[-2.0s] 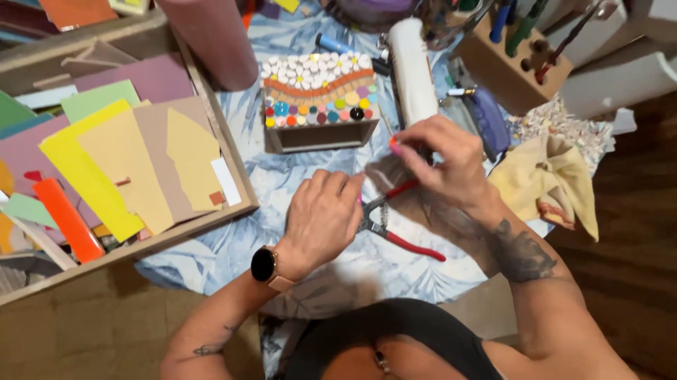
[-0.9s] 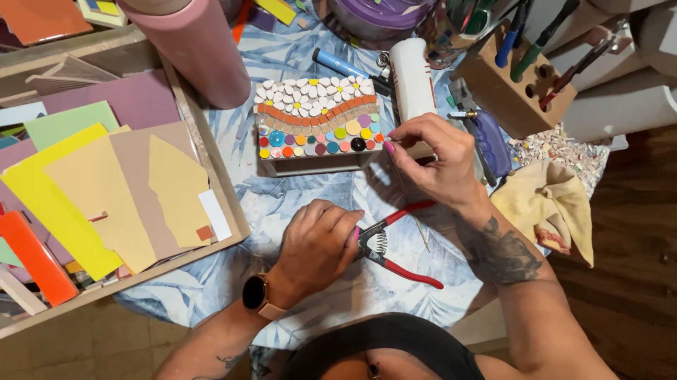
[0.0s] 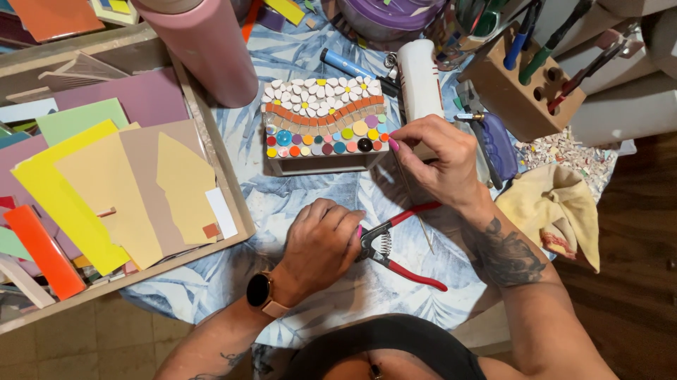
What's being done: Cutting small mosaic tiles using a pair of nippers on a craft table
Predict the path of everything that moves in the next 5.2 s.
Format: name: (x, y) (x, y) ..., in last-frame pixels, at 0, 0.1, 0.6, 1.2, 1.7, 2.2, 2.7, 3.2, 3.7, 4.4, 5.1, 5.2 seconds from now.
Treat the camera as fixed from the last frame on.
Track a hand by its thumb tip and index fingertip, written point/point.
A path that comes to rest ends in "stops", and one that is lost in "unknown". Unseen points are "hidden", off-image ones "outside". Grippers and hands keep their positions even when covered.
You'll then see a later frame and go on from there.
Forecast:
red-handled tile nippers: (385, 244) (385, 244) (388, 242) (491, 246) (527, 254) (499, 229) (441, 233) stops
left hand: (358, 229)/(357, 220) (358, 229)/(359, 219) (350, 255)/(352, 229) (341, 320)/(281, 276) (454, 288)/(433, 223) (402, 290)/(372, 230) (392, 278)/(389, 216) (342, 242)/(411, 221) (346, 278)/(406, 227) (391, 260)/(408, 249) (390, 254)/(398, 244) (389, 253)/(397, 243)
right hand: (394, 139)/(392, 134) (395, 141)/(391, 134) (389, 281)/(404, 265) (484, 285)/(503, 289) (511, 288)/(523, 292) (490, 262)/(504, 267) (438, 259)/(455, 263) (380, 350)/(366, 290) (427, 289)/(417, 219) (419, 13)/(413, 0) (425, 118)/(424, 112) (421, 139)/(417, 130)

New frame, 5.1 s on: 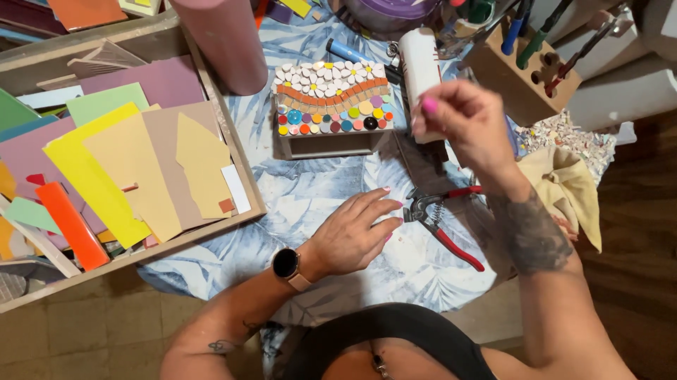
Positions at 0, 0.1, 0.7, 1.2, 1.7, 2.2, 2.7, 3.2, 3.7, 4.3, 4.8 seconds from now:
red-handled tile nippers: (437, 212) (437, 212) (437, 212) (437, 212) (443, 214) (506, 225) (443, 207) (414, 213) (416, 218) (422, 223) (428, 229)
small light green tile: hidden hidden (399, 133) (399, 160) (400, 190) (400, 224) (400, 217) (392, 211) (394, 219) (402, 225) (401, 232)
left hand: (391, 230)/(398, 220) (390, 229)/(397, 219) (386, 221)/(392, 212) (404, 221)/(402, 239) (397, 224)/(397, 247) (395, 224)/(394, 239) (396, 215)/(396, 231) (385, 210)/(374, 223) (390, 217)/(376, 228) (396, 225)/(385, 238) (395, 226)/(382, 241)
right hand: (421, 97)/(420, 92) (418, 118)/(414, 110) (419, 122)/(401, 125) (406, 228)/(404, 219) (434, 239)/(452, 241) (524, 251)/(516, 262) (442, 227)/(439, 202) (422, 235)/(415, 204) (420, 237)/(416, 210) (430, 241)/(424, 221) (437, 247)/(430, 218)

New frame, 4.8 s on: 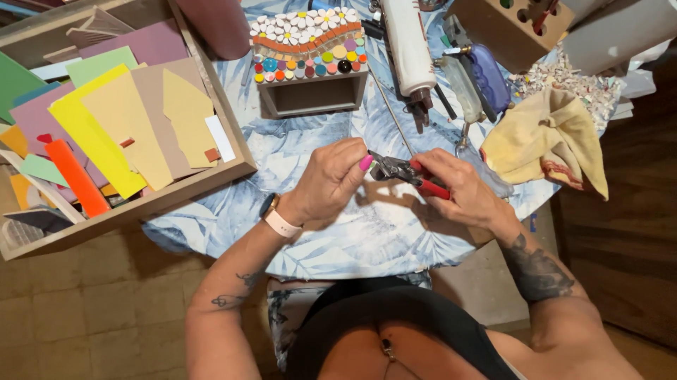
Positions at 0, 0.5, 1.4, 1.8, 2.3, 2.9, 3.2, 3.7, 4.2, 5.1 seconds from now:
small light green tile: (373, 165) (375, 174) (374, 159) (370, 165) (367, 169) (363, 170) (363, 172) (365, 176) stops
left hand: (365, 157)/(357, 177) (371, 166)/(375, 175) (368, 163)/(366, 173) (362, 159)/(360, 176) (361, 162)/(356, 179) (356, 163)/(352, 180) (356, 165)/(354, 181) (359, 167)/(358, 179) stops
right hand: (422, 191)/(413, 163) (425, 197)/(415, 166) (426, 195)/(418, 167) (424, 195)/(414, 166) (422, 194)/(412, 167) (420, 194)/(409, 168) (423, 195)/(412, 176) (424, 195)/(407, 167) stops

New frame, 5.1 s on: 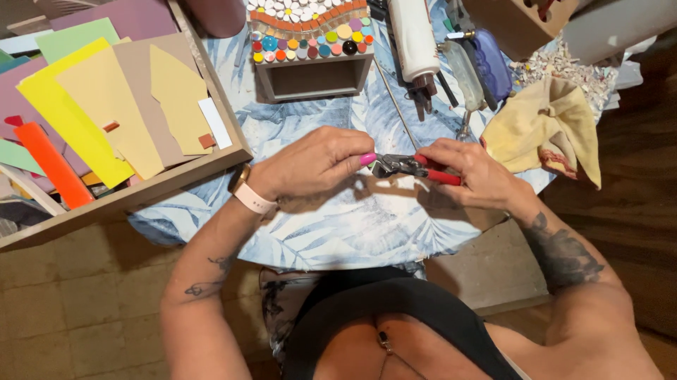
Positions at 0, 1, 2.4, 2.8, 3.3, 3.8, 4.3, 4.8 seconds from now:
left hand: (369, 153)/(370, 168) (376, 158)/(368, 165) (376, 154)/(373, 168) (377, 159)/(378, 166) (373, 161)/(377, 171) (373, 157)/(373, 168) (372, 158)/(373, 171) (381, 163)/(380, 172)
right hand: (433, 184)/(414, 157) (440, 180)/(424, 151) (439, 185)/(425, 157) (446, 184)/(428, 151) (447, 187)/(424, 159) (442, 184)/(423, 157) (441, 188)/(423, 161) (447, 191)/(430, 163)

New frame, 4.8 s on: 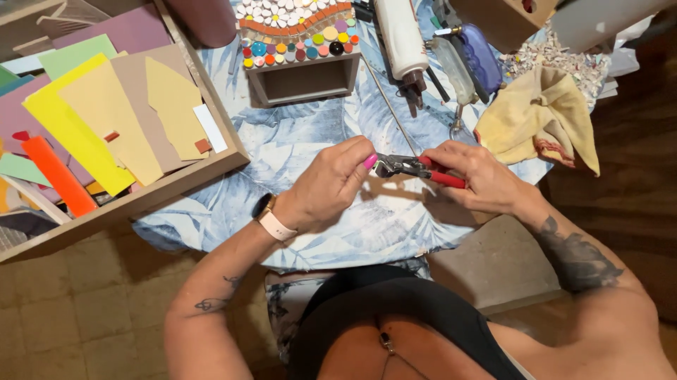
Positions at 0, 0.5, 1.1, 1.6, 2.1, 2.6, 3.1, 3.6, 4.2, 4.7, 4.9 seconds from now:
left hand: (371, 160)/(371, 169) (368, 156)/(379, 159) (363, 150)/(364, 165) (363, 151)/(365, 166) (369, 152)/(363, 167) (367, 154)/(366, 166) (365, 156)/(372, 161) (363, 157)/(373, 162) (360, 152)/(362, 167) stops

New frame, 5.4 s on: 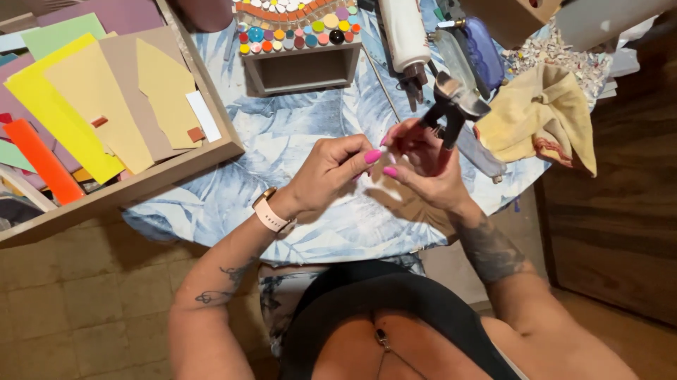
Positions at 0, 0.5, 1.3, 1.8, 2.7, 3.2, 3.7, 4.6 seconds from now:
red-handled tile nippers: (443, 119) (432, 120) (425, 127) (405, 153) (400, 157) (400, 157) (404, 160) (411, 156)
small light green tile: (382, 150) (378, 154) (369, 146) (357, 139) (357, 143) (357, 144) (358, 146) (360, 151)
left hand: (378, 155)/(372, 176) (378, 144)/(373, 170) (364, 140)/(365, 159) (349, 132)/(351, 149) (351, 137)/(351, 149) (352, 136)/(352, 151) stops
right hand: (384, 171)/(397, 132) (376, 162)/(386, 133) (385, 153)/(388, 133) (417, 171)/(409, 144) (408, 177)/(403, 148) (409, 178)/(403, 151) (415, 179)/(405, 158) (425, 174)/(411, 149)

